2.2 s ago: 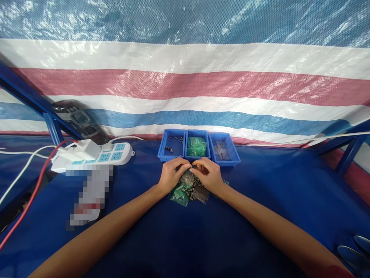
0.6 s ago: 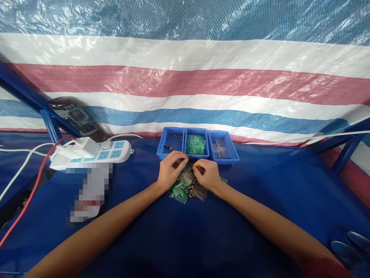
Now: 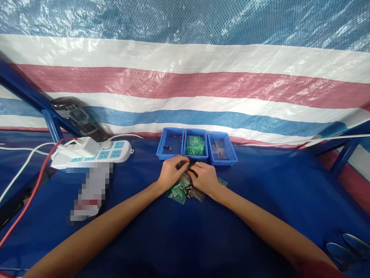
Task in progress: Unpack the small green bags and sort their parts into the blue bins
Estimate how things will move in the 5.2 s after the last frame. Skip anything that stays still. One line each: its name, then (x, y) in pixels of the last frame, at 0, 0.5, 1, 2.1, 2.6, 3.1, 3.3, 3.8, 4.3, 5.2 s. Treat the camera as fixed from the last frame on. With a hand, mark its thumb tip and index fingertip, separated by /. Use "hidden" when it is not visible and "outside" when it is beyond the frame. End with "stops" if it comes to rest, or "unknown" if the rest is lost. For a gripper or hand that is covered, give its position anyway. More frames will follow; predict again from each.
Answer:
right hand: (189, 171)/(190, 172) (188, 169)/(189, 170) (190, 168)/(191, 172) (195, 162)/(192, 159) (194, 163)/(191, 164) (194, 162)/(191, 161) (193, 164)/(189, 162) (194, 163)/(191, 163) (195, 162)/(192, 166) (190, 167)/(188, 165)

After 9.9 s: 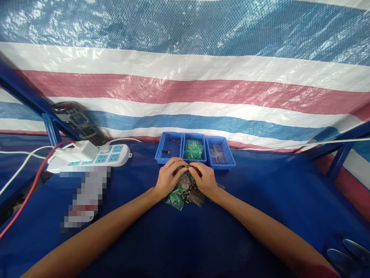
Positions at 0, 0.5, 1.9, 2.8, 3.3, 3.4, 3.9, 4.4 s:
small black part: (188, 165) (186, 163) (184, 159) (171, 147) hidden hidden hidden hidden
left hand: (186, 169)/(188, 166) (180, 165)/(185, 164) (182, 165)/(183, 159) (169, 147)/(171, 146) (168, 148)/(169, 148) (168, 149)/(169, 149) stops
right hand: (192, 168)/(188, 168) (193, 168)/(189, 167) (191, 168)/(190, 175) stops

